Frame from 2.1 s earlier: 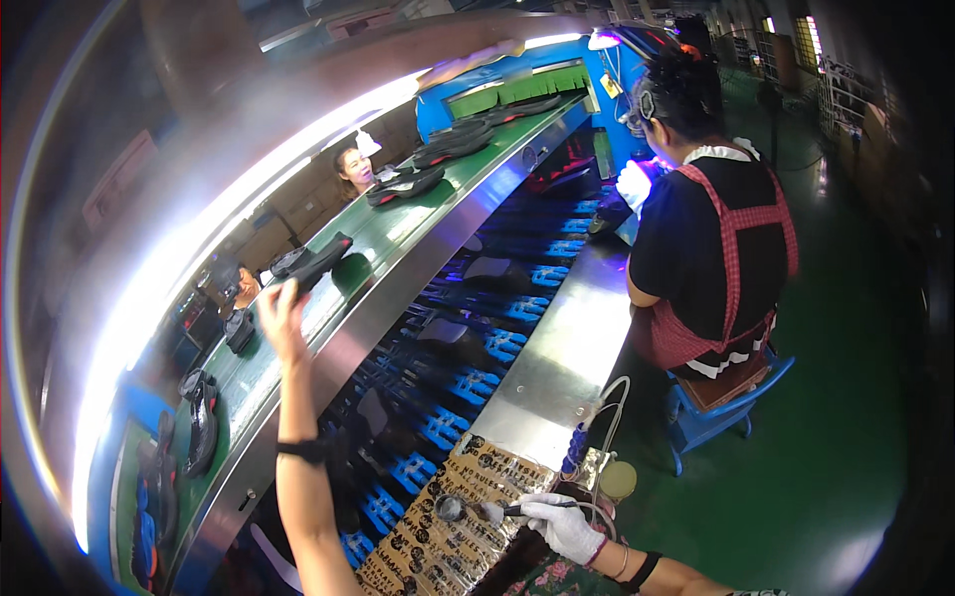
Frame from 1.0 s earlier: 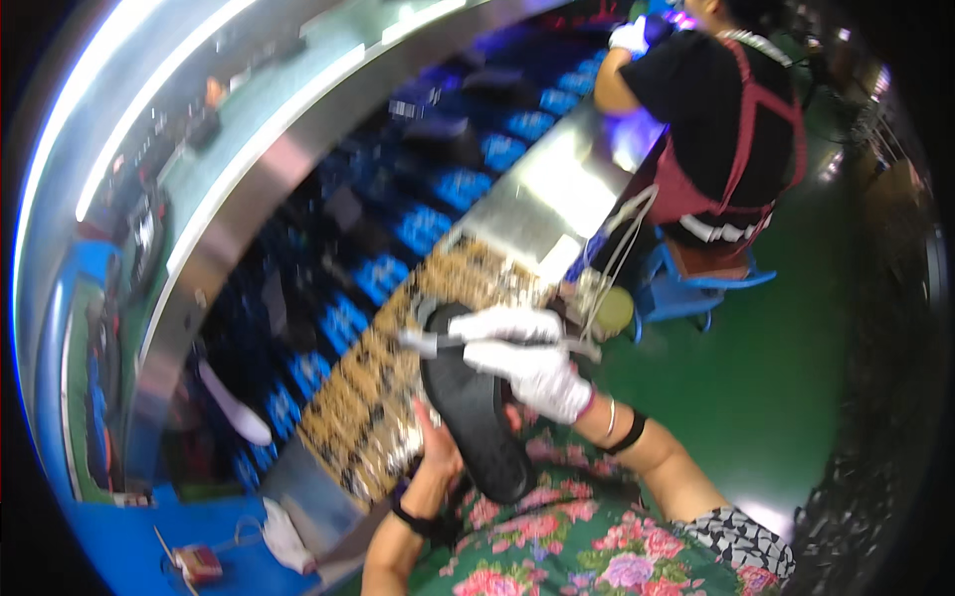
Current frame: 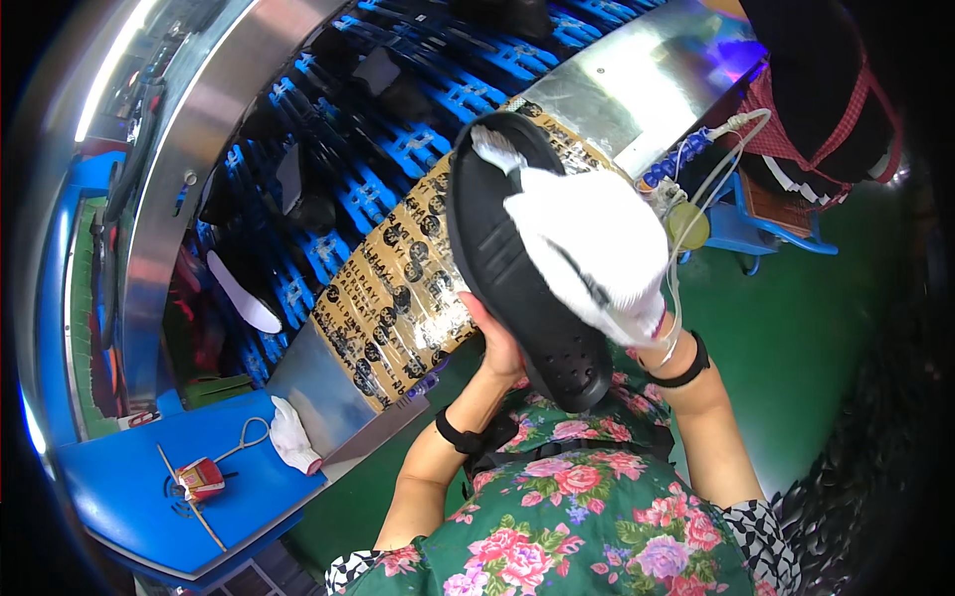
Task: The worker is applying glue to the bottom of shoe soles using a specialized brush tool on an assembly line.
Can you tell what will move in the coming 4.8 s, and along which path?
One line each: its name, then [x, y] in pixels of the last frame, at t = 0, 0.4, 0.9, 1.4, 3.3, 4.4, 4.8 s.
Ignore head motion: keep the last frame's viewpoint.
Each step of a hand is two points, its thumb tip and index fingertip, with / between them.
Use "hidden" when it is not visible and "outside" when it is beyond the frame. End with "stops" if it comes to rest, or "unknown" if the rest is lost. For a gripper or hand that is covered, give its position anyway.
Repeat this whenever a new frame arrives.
black shoe sole: [515, 265] [511, 270] [488, 255] [482, 246] [439, 226] [501, 239] [532, 247]
glue brush with feed tube: [530, 186] [517, 212] [494, 289] [503, 275] [520, 342] [522, 372] [530, 378]
left hand: [448, 297]/[533, 244] [448, 305]/[508, 252] [437, 294]/[507, 248] [415, 291]/[500, 243] [358, 248]/[456, 208] [420, 192]/[544, 212] [470, 189]/[564, 235]
right hand: [541, 253]/[522, 215] [533, 275]/[519, 248] [523, 310]/[512, 288] [522, 326]/[511, 304] [534, 372]/[530, 360] [543, 396]/[529, 393] [555, 388]/[541, 379]

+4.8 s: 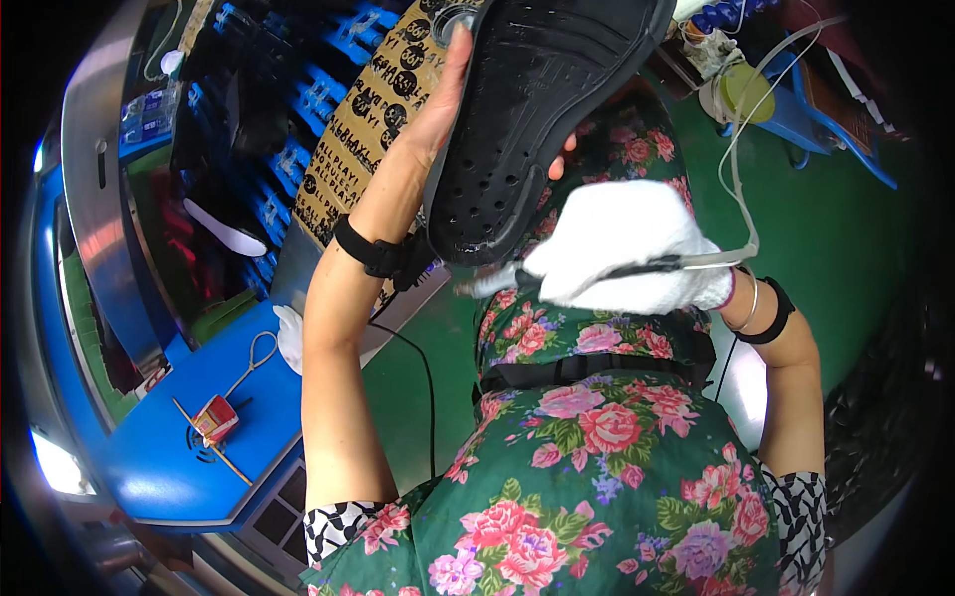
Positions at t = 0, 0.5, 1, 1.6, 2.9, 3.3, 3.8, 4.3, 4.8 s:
black shoe sole: [537, 89] [511, 41] [476, 72] [541, 133] [498, 112] [484, 111] [470, 88] [425, 62] [410, 40]
glue brush with feed tube: [537, 276] [611, 154] [631, 79] [581, 109] [463, 48] [483, 47] [488, 90] [506, 81] [488, 177]
left hand: [435, 22]/[583, 74] [415, 13]/[548, 11] [448, 78]/[493, 48] [466, 135]/[536, 106] [470, 171]/[542, 116] [460, 169]/[528, 105] [395, 171]/[491, 83] [370, 135]/[506, 30] [341, 132]/[488, 6]
right hand: [573, 289]/[552, 280] [648, 169]/[638, 141] [671, 87]/[661, 67] [618, 115]/[606, 83] [524, 98]/[494, 60] [522, 107]/[510, 75] [509, 149]/[477, 117] [543, 152]/[525, 123] [526, 224]/[494, 203]

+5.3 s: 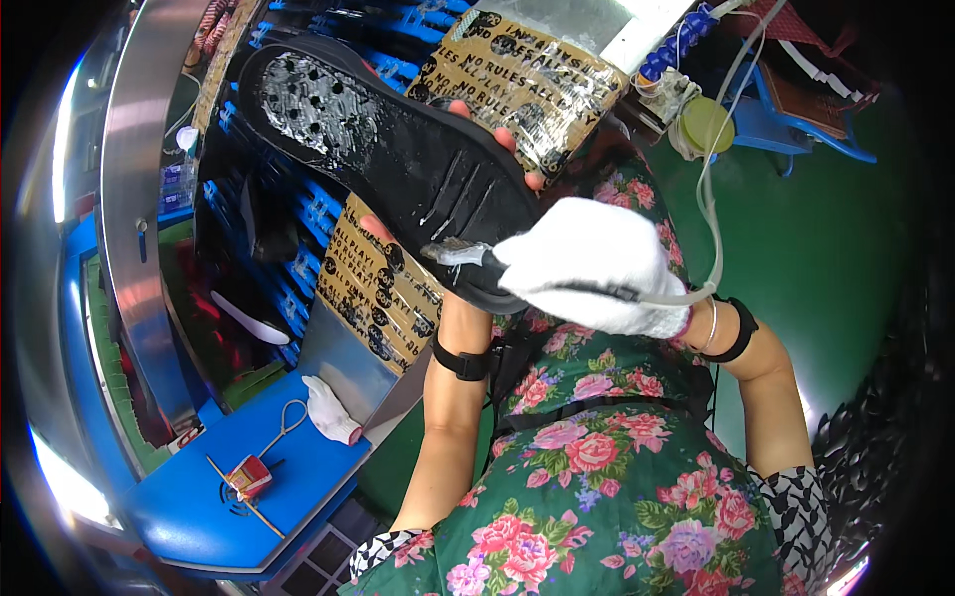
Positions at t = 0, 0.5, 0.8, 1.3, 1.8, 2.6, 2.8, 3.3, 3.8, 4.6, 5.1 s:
black shoe sole: [395, 164] [398, 159] [409, 158] [467, 157] [522, 163] [485, 147] [487, 146] [489, 173] [440, 151] [437, 157] [237, 228]
glue brush with feed tube: [500, 261] [516, 304] [517, 322] [516, 265] [528, 294] [506, 304] [514, 226] [524, 208] [489, 251] [497, 214] [623, 96]
left hand: [353, 225]/[425, 110] [349, 222]/[453, 105] [342, 213]/[472, 102] [372, 171]/[512, 130] [426, 145]/[492, 141] [394, 144]/[512, 126] [400, 154]/[502, 117] [414, 192]/[518, 159] [352, 180]/[476, 117] [366, 198]/[475, 143] [204, 363]/[251, 190]
right hand: [530, 299]/[519, 285] [543, 314]/[538, 303] [547, 320]/[547, 314] [551, 297]/[541, 286] [560, 328]/[539, 324] [535, 311]/[525, 298] [548, 239]/[536, 221] [547, 208]/[534, 194] [520, 300]/[488, 297] [523, 223]/[509, 200] [650, 109]/[640, 81]

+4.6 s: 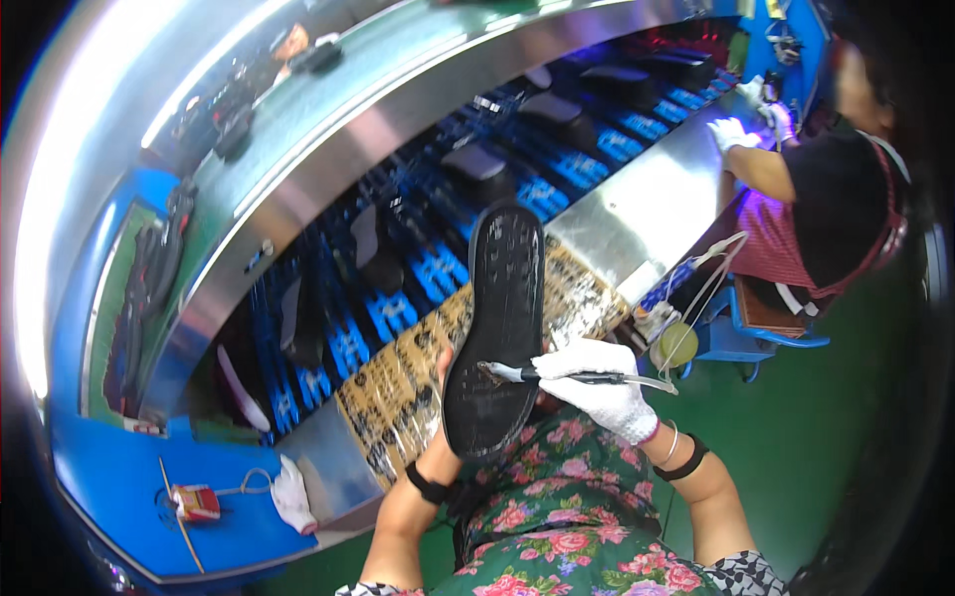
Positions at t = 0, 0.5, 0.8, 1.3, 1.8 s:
black shoe sole: [497, 331] [388, 310] [226, 161] [247, 136] [278, 128]
glue brush with feed tube: [537, 374] [623, 319] [574, 332] [558, 361] [589, 335]
left hand: [443, 338]/[523, 330] [304, 377]/[410, 293] [171, 225]/[238, 141] [214, 176]/[240, 158] [519, 30]/outside
right hand: [551, 383]/[547, 367] [636, 328]/[634, 311] [589, 333]/[584, 322] [573, 356]/[567, 349] [589, 337]/[584, 326]

